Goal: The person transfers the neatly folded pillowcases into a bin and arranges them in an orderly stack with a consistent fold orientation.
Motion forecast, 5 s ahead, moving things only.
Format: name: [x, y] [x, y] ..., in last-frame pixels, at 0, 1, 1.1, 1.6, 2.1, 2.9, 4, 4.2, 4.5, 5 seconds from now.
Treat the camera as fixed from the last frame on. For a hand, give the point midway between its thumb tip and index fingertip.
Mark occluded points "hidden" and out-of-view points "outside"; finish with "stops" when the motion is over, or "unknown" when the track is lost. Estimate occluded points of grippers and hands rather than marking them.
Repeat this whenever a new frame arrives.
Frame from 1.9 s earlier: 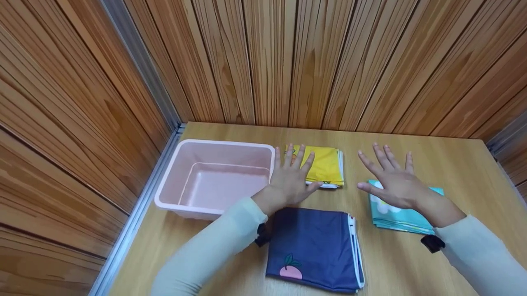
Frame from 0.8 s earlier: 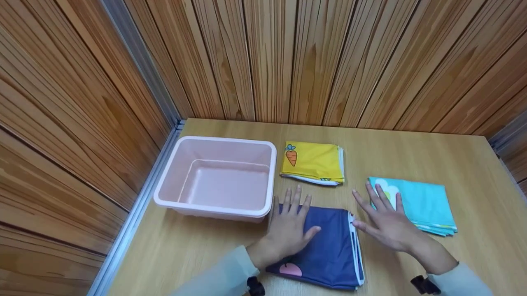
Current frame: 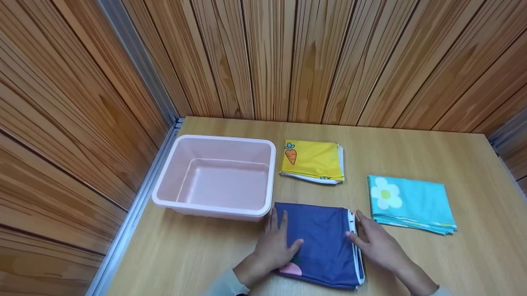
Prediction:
navy folded pillowcase with peach print: [316, 244] [317, 247] [318, 247] [318, 246] [324, 238] [323, 239] [325, 239] [326, 236] [329, 232] [335, 224]
left hand: [299, 226] [298, 218] [299, 218] [293, 213] [290, 211] [304, 222] [301, 220] [301, 218] [302, 214] [307, 204]
right hand: [355, 222] [356, 230] [355, 231] [355, 233] [363, 222] [349, 233] [354, 230] [356, 228] [358, 224] [369, 214]

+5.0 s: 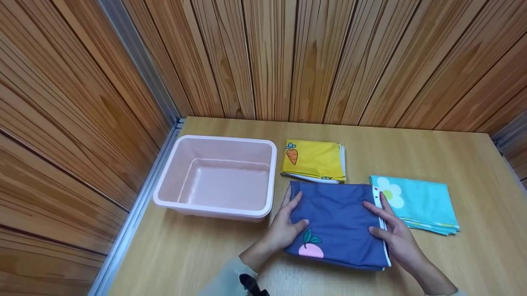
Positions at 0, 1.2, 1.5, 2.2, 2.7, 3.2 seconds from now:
navy folded pillowcase with peach print: [337, 224] [342, 198] [342, 193] [325, 184] [307, 179] [287, 173]
left hand: [309, 204] [312, 176] [310, 170] [295, 161] [279, 157] [259, 154]
right hand: [370, 214] [381, 188] [381, 183] [365, 174] [347, 169] [328, 163]

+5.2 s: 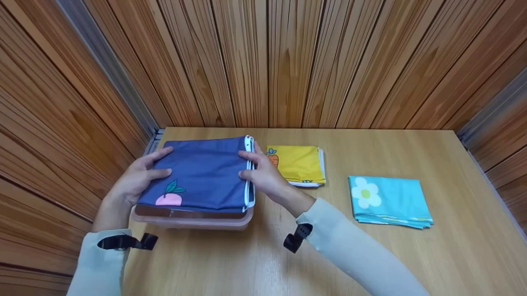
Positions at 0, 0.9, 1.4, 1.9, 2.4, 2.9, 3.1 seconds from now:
navy folded pillowcase with peach print: [200, 175] [197, 180] [208, 195] stops
left hand: [175, 158] [172, 163] [166, 159] [169, 158] [182, 153] [211, 151] [221, 150]
right hand: [243, 162] [236, 167] [239, 164] [242, 164] [247, 161] [260, 151] [265, 148]

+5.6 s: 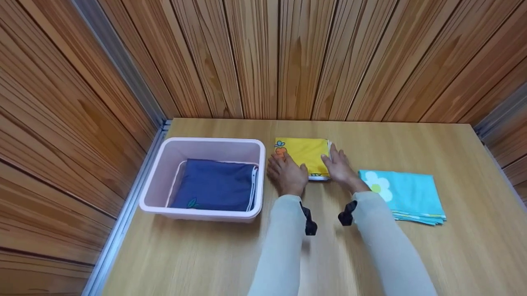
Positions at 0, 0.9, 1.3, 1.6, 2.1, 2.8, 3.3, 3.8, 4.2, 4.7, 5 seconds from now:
yellow folded pillowcase with carrot print: [303, 158] [307, 168] [309, 173] [311, 173] [312, 171] [311, 172] [312, 173] [313, 174] [316, 169] [324, 157] [329, 147]
left hand: [297, 158] [287, 161] stops
right hand: [332, 149] [338, 159] [342, 165] [342, 167] [341, 164] [334, 163] [334, 170] [335, 169] [339, 162] [347, 151] [351, 142]

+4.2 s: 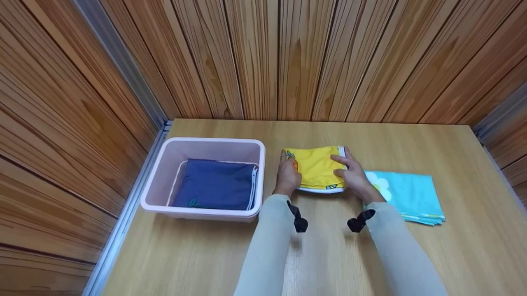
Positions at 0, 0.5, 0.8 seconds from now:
yellow folded pillowcase with carrot print: [315, 169] [323, 158] [329, 148]
left hand: [298, 166] [304, 153] [308, 142]
right hand: [338, 162] [346, 152] [350, 143]

